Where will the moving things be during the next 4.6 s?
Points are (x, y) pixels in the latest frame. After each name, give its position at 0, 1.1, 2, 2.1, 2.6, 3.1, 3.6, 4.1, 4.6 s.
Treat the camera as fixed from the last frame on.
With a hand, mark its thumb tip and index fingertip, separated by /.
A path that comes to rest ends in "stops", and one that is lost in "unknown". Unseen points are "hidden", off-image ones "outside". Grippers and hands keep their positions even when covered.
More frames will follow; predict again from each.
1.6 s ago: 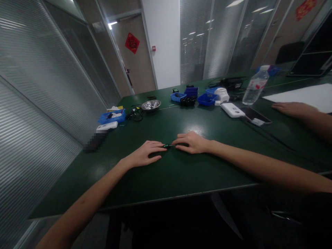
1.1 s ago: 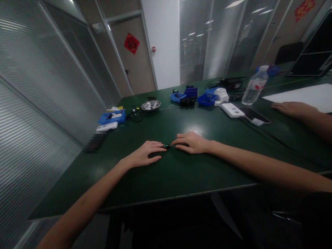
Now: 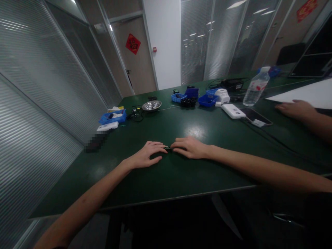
small black-handled screwdriver: (178, 148) (179, 139) (182, 135) stops
small black plastic part: (165, 150) (166, 149) (167, 140) (166, 140) (163, 140) (119, 136) hidden hidden hidden
left hand: (162, 159)/(168, 154) (161, 159)/(168, 155) (164, 141)/(169, 143) (167, 141)/(175, 143) (161, 142)/(165, 142) (120, 138)/(121, 136) (122, 136)/(123, 131) stops
right hand: (175, 151)/(171, 149) (176, 141)/(174, 140) (178, 135)/(177, 135) (179, 132)/(178, 133) (179, 132)/(178, 133) (179, 133)/(177, 134) stops

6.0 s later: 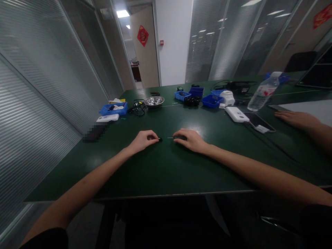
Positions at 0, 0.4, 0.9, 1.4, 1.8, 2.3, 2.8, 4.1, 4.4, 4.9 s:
small black-handled screwdriver: (178, 138) (179, 141) (179, 142) (177, 145) (177, 141) (180, 135) stops
small black plastic part: (157, 140) (163, 144) (162, 145) (164, 146) (164, 145) (161, 143) (171, 142) (118, 129) (117, 129) hidden
left hand: (158, 141)/(158, 140) (165, 146)/(167, 141) (164, 146)/(167, 143) (167, 148)/(169, 146) (167, 149)/(171, 143) (163, 145)/(166, 144) (174, 145)/(172, 144) (118, 130)/(120, 128) (117, 132)/(122, 128) (120, 133)/(124, 130)
right hand: (176, 141)/(173, 138) (176, 144)/(174, 142) (176, 145)/(174, 143) (173, 149)/(170, 145) (174, 144)/(171, 141) (177, 137)/(176, 135) stops

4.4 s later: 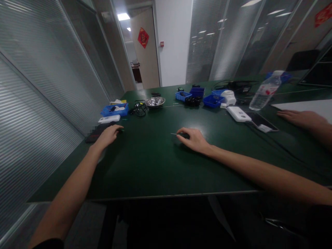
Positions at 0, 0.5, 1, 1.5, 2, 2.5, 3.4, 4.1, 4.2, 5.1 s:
small black-handled screwdriver: (182, 135) (181, 135) (181, 135) (181, 135) (181, 135) (181, 136) (180, 140) (179, 142) (179, 143) (181, 134)
small black plastic part: hidden hidden hidden (119, 131) (120, 132) (142, 136) (164, 143) stops
left hand: (118, 133)/(124, 128) (121, 134)/(125, 130) (123, 134)/(124, 131) (122, 133)/(123, 131) (122, 132)/(122, 132) (143, 137)/(147, 135) (165, 145)/(169, 142) (165, 145)/(168, 143) (165, 145)/(168, 144) (166, 147)/(170, 142)
right hand: (178, 136)/(177, 135) (178, 136)/(177, 135) (178, 137)/(177, 135) (178, 137)/(177, 135) (178, 137)/(177, 136) (178, 138)/(176, 136) (178, 142)/(176, 141) (177, 145)/(175, 142) (176, 146)/(174, 143) (178, 136)/(177, 134)

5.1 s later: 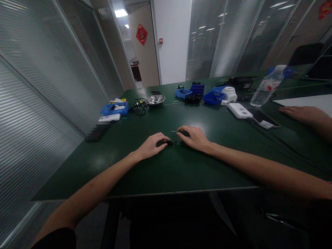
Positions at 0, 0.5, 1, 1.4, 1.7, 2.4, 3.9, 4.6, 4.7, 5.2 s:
small black-handled screwdriver: (182, 132) (182, 132) (182, 133) (182, 133) (181, 133) (181, 135) (178, 144) (179, 139) stops
small black plastic part: (166, 142) (175, 144) (124, 126) (120, 126) hidden hidden hidden hidden hidden hidden
small black plastic part: hidden hidden hidden hidden hidden (129, 127) (165, 144) (166, 144) (166, 144) (169, 150)
left hand: (167, 145)/(171, 140) (179, 148)/(181, 145) (125, 127)/(127, 125) (121, 127)/(124, 125) (120, 127)/(125, 124) (132, 127)/(133, 127) (167, 147)/(169, 144) (169, 148)/(172, 144) (168, 148)/(172, 144) (172, 154)/(172, 152)
right hand: (179, 134)/(177, 132) (179, 134)/(178, 133) (178, 134)/(177, 132) (178, 135)/(177, 133) (178, 135)/(177, 133) (178, 137)/(176, 134) (175, 148)/(171, 144) (176, 141)/(174, 138) (176, 141)/(174, 138) (177, 138)/(176, 136)

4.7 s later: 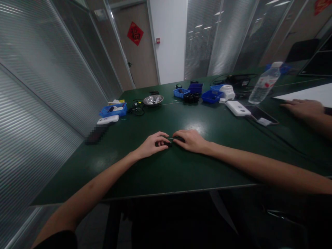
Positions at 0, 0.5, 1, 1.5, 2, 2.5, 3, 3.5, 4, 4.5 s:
small black plastic part: (165, 144) (168, 150) (150, 133) (116, 127) hidden hidden hidden hidden hidden hidden
left hand: (167, 148)/(171, 144) (171, 154)/(172, 152) (153, 136)/(153, 133) (117, 129)/(115, 127) stops

